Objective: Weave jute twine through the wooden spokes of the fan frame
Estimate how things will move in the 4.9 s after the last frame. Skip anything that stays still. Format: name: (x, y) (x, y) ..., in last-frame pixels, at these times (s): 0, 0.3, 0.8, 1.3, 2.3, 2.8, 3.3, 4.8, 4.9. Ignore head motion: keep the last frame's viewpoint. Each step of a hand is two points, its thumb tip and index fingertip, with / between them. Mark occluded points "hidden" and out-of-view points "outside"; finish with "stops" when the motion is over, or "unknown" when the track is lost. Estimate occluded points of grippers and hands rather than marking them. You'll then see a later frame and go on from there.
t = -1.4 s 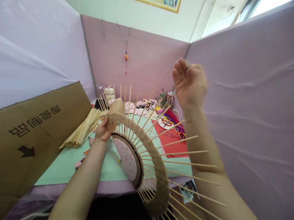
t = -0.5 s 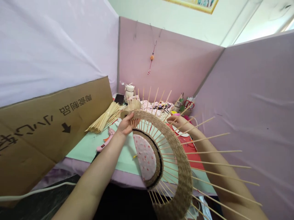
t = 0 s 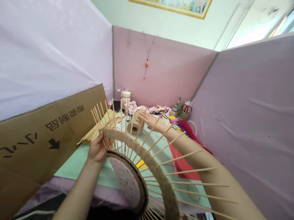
semicircular woven fan frame with wooden spokes: (143, 165) (141, 161) (147, 165) (147, 166) (147, 165) (150, 165) (166, 163) (173, 164) (173, 163)
spool of jute twine: (137, 121) (137, 125) (154, 132) (156, 121) (156, 121) (156, 121) (156, 121) hidden hidden
strand of jute twine: hidden hidden hidden (162, 126) (163, 108) (191, 71) (183, 125) (162, 111) (164, 108)
left hand: (105, 134)/(107, 130) (101, 133)/(104, 129) (107, 133)/(111, 130) (107, 134)/(112, 127) (109, 134)/(113, 129) (110, 133)/(114, 128) (133, 125)/(134, 122) (140, 120)/(143, 113) (140, 120)/(143, 113)
right hand: (148, 127)/(138, 116) (142, 127)/(136, 117) (159, 135)/(156, 129) (158, 127)/(160, 124) (163, 105)/(164, 105) (204, 54)/(207, 58) (181, 132)/(181, 131) (159, 112)/(164, 113) (165, 107)/(169, 109)

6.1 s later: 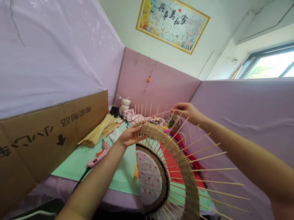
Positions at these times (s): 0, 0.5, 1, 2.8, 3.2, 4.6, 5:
semicircular woven fan frame with wooden spokes: (169, 165) (171, 166) (166, 157) (145, 148) (142, 147) (148, 143) (146, 150)
strand of jute twine: (170, 112) (165, 97) (172, 128) hidden (163, 109) hidden hidden
left hand: (141, 128)/(144, 123) (143, 128)/(146, 123) (139, 117)/(142, 110) (143, 102)/(150, 101) (141, 103)/(147, 103) (140, 97)/(144, 96) (136, 106)/(137, 107)
right hand: (169, 112)/(172, 114) (164, 95)/(167, 96) (172, 127)/(174, 130) unknown

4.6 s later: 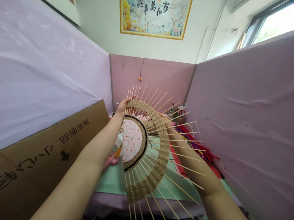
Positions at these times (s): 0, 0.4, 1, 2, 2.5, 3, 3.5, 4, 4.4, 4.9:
semicircular woven fan frame with wooden spokes: (150, 144) (150, 151) (149, 151) (146, 153) (146, 153) (146, 153) (147, 152) (148, 152) (146, 152) (145, 153)
strand of jute twine: hidden hidden hidden (151, 112) (154, 97) (153, 95) (153, 95) (156, 129) (155, 129) (153, 128)
left hand: (131, 100)/(136, 98) (131, 109)/(132, 110) (135, 111)/(139, 113) (142, 112)/(137, 116) (142, 112)/(139, 116) (142, 112)/(139, 116) (143, 112)/(139, 116) (139, 114)/(139, 115) (133, 115)/(138, 108) (137, 115)/(143, 115)

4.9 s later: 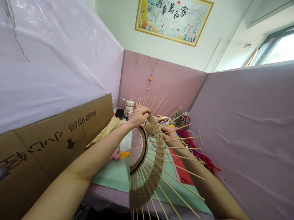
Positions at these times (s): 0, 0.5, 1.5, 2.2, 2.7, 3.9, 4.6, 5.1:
strand of jute twine: (162, 129) (164, 123) (161, 122) (169, 99) (166, 123) (162, 131) (173, 117) (176, 111)
left hand: (147, 113)/(152, 114) (150, 111)/(150, 117) (151, 114)/(155, 106) (152, 116)/(153, 108) (146, 112)/(152, 112) (148, 116)/(154, 111) (155, 119)/(153, 121) (154, 119)/(154, 119)
right hand: (157, 132)/(154, 133) (165, 124)/(162, 124) (162, 123)/(160, 123) (170, 98)/(169, 99) (167, 123)/(165, 124) (161, 132)/(157, 130) (174, 117)/(174, 119) (177, 111)/(177, 113)

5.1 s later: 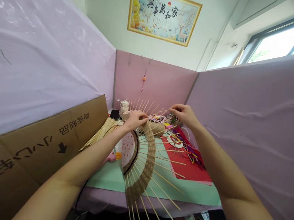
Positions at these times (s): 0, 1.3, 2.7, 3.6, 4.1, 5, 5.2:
semicircular woven fan frame with wooden spokes: (142, 154) (139, 155) (148, 135) (148, 138) stops
strand of jute twine: (169, 110) (155, 146) (164, 115) (163, 100) (153, 97) (168, 111) (167, 119)
left hand: (147, 118)/(148, 119) (143, 135)/(147, 133) (140, 117)/(141, 120) (143, 118)/(143, 123) (144, 119)/(144, 124) (141, 121)/(144, 123) (139, 122)/(144, 122)
right hand: (169, 110)/(169, 112) (150, 146)/(146, 147) (163, 116)/(164, 118) (164, 98)/(164, 100) (156, 94)/(155, 95) (167, 111)/(169, 113) (166, 120)/(168, 122)

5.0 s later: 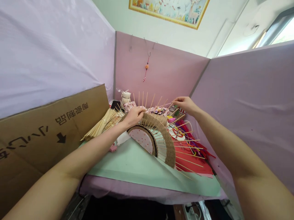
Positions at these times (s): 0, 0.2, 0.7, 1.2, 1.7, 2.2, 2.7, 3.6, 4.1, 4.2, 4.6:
strand of jute twine: (172, 103) (170, 111) (165, 128) (152, 117) (152, 119) (152, 117) (167, 116) (174, 117) (171, 123) (171, 125) (169, 129)
left hand: (142, 112)/(145, 115) (140, 113)/(145, 113) (146, 114)/(146, 116) (147, 114)/(145, 116) (146, 119)/(142, 109) (148, 121)/(152, 117) (154, 118)/(153, 119) (154, 118)/(152, 119) (152, 121)/(154, 115) (156, 121)/(154, 117) (156, 121)/(153, 119)
right hand: (171, 102)/(173, 104) (169, 112)/(171, 114) (162, 137)/(160, 137) (153, 122)/(150, 120) (151, 121)/(149, 120) (153, 121)/(149, 120) (166, 116)/(169, 119) (174, 118)/(176, 121) unknown

